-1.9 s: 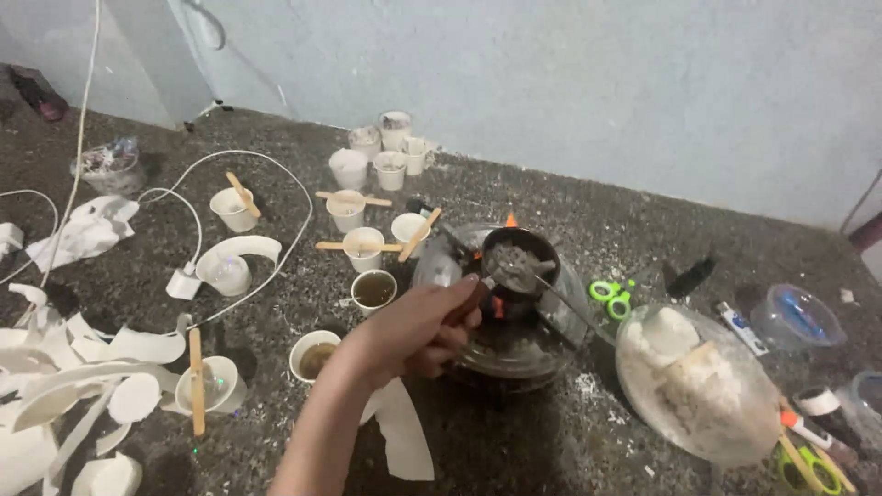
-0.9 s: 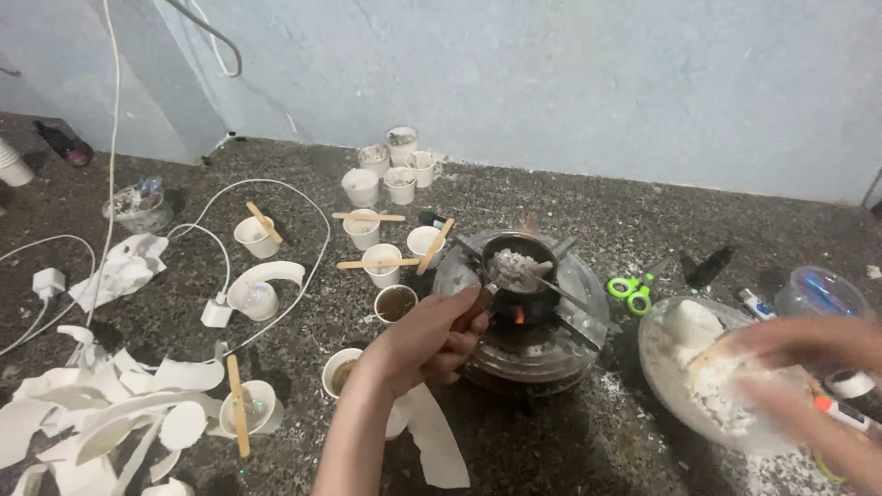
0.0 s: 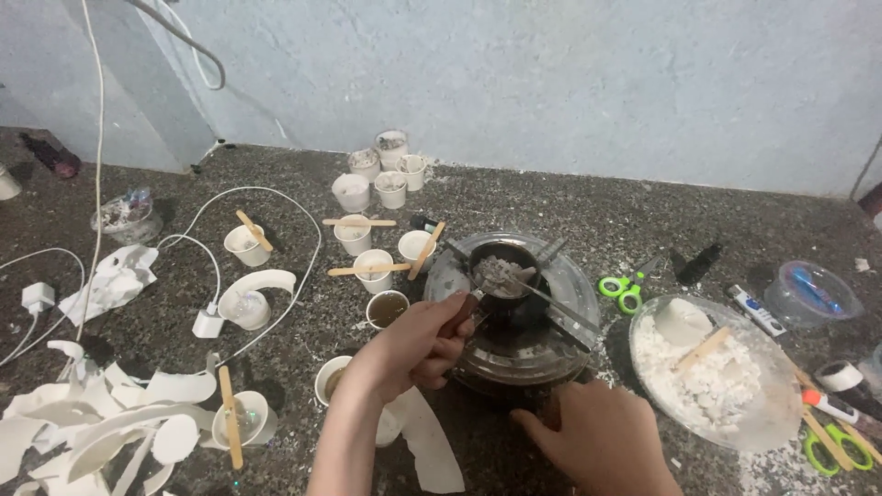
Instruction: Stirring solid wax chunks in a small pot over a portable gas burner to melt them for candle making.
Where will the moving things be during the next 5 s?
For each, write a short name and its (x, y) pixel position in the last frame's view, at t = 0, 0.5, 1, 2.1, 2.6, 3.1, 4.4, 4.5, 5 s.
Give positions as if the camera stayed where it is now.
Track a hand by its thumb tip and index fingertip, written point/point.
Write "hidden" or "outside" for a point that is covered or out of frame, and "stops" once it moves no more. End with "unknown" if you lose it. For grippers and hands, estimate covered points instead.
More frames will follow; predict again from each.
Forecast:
metal spoon: (551, 302) (551, 302) (551, 302) (540, 269) (529, 264) (532, 285) (535, 271) (537, 263) (544, 262)
right hand: (515, 415)/(563, 447) (508, 415)/(566, 457) (528, 403)/(578, 441) (572, 282)/(566, 276) (561, 258)/(538, 248) (576, 276)/(549, 279) (583, 268)/(554, 265) (588, 259)/(558, 259) (599, 252)/(573, 253)

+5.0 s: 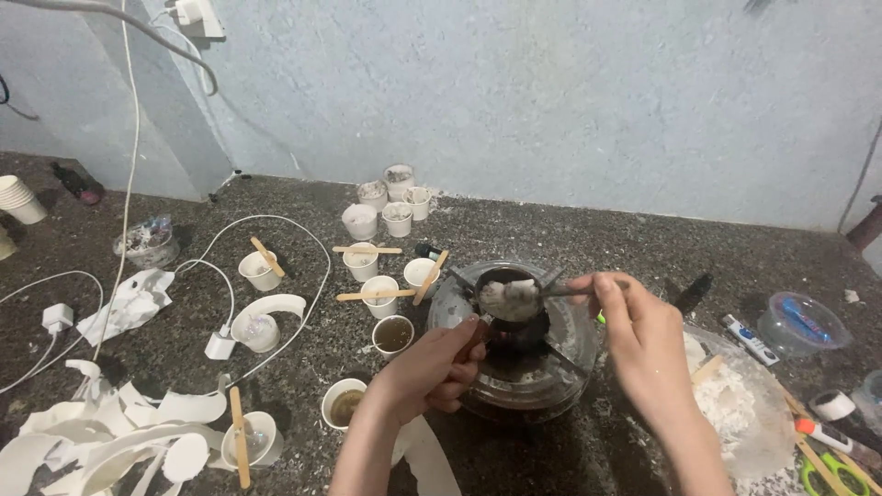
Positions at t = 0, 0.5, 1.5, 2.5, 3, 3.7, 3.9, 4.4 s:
small black pot with wooden handle: (509, 299) (509, 298) (512, 287) (516, 283) (508, 284) (503, 286) (506, 288) (509, 291)
left hand: (479, 312)/(473, 358) (480, 306)/(472, 355) (480, 303)/(481, 349) (486, 303)/(490, 347) (478, 301)/(484, 345) (471, 303)/(476, 347) stops
right hand: (598, 283)/(573, 283) (577, 302)/(558, 293) (601, 278)/(576, 279) (594, 285)/(566, 282) (599, 281)/(571, 277) (581, 289)/(556, 288) (591, 286)/(568, 279) (589, 284)/(562, 280)

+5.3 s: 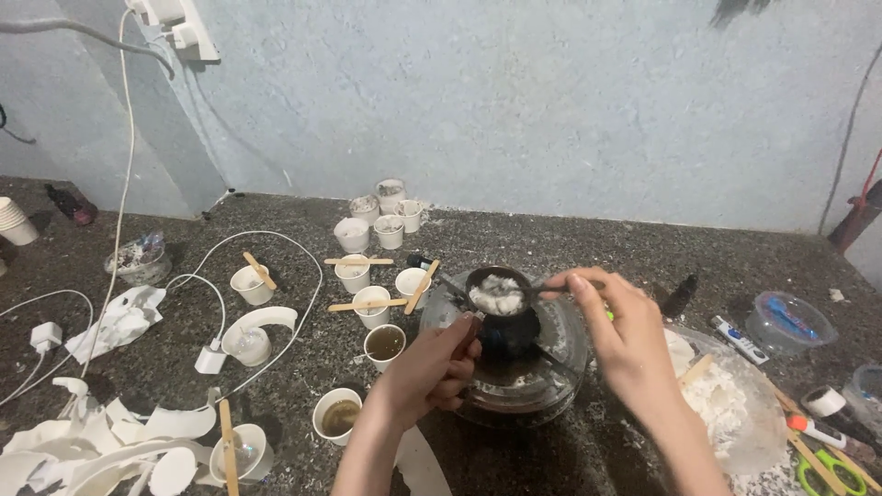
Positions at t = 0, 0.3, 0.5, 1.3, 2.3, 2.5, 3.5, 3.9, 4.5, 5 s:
right hand: (573, 282)/(550, 281) (569, 282)/(545, 286) (584, 275)/(559, 284) (566, 285)/(543, 286) (578, 284)/(552, 285) (567, 287)/(545, 286) (571, 288)/(544, 296) (582, 282)/(559, 278) (579, 284)/(551, 285) (561, 296)/(538, 300)

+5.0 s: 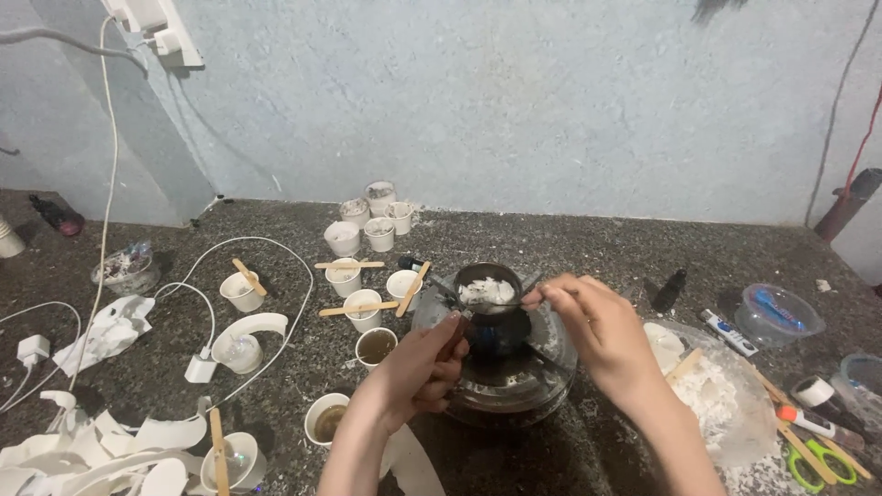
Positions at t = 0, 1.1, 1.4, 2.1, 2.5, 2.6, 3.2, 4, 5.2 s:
metal spoon: (518, 303) (536, 284) (544, 281) (540, 283) (541, 282) (542, 281) (518, 292) (541, 281) (576, 271)
right hand: (550, 294)/(528, 299) (588, 279)/(566, 278) (599, 274)/(574, 276) (588, 279)/(565, 281) (587, 267)/(565, 271) (582, 269)/(560, 273) (540, 294)/(517, 287) (600, 271)/(576, 272) (641, 265)/(617, 267)

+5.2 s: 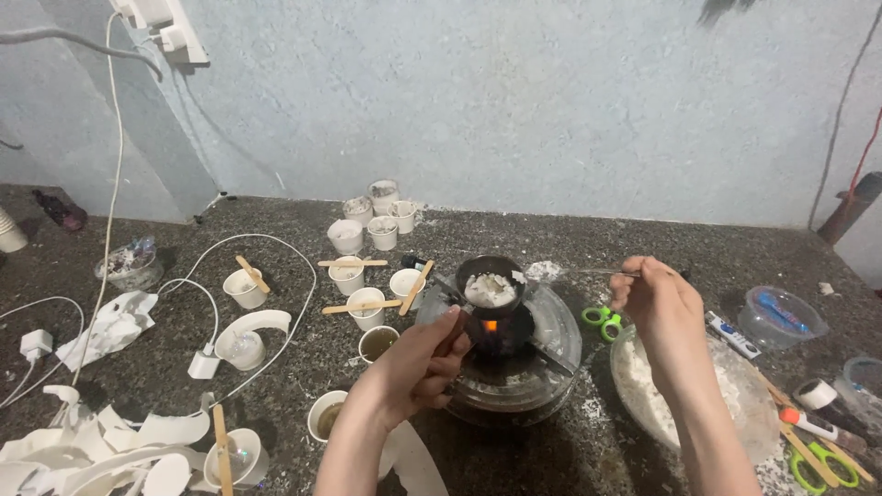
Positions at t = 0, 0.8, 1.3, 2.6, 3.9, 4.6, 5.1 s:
metal spoon: (580, 271) (536, 278) (541, 288) (521, 303) (531, 287) (554, 271) (536, 288)
right hand: (646, 265)/(622, 267) (572, 286)/(547, 276) (584, 274)/(554, 281) (564, 291)/(535, 296) (577, 284)/(551, 282) (601, 272)/(574, 273) (577, 276)/(551, 283)

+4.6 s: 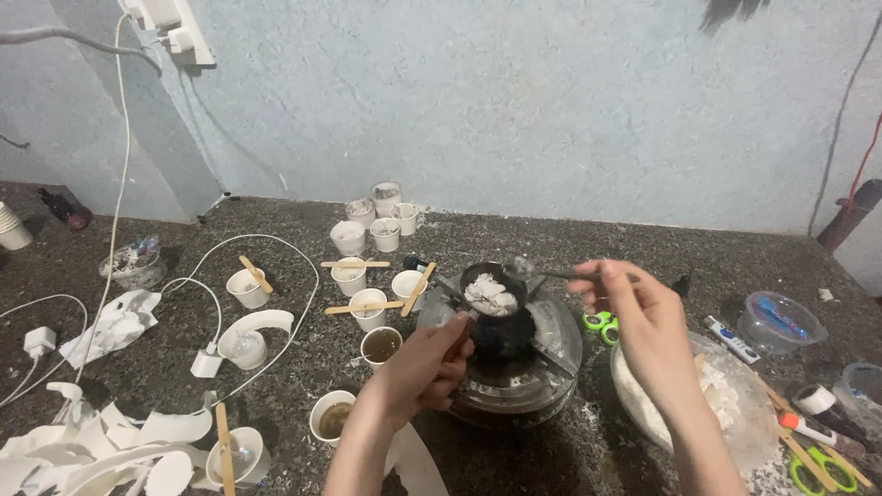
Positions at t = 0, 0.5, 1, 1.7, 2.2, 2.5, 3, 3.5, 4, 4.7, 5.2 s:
metal spoon: (557, 273) (539, 290) (546, 301) (534, 291) (543, 291) (535, 294) (522, 304) (527, 293) (547, 295) (522, 300) (539, 289)
right hand: (604, 274)/(576, 275) (580, 278)/(553, 285) (594, 274)/(563, 296) (566, 295)/(544, 288) (589, 276)/(558, 285) (584, 275)/(552, 286) (559, 295)/(534, 298) (554, 296)/(539, 294) (594, 274)/(561, 289) (559, 290)/(532, 293) (585, 278)/(555, 286)

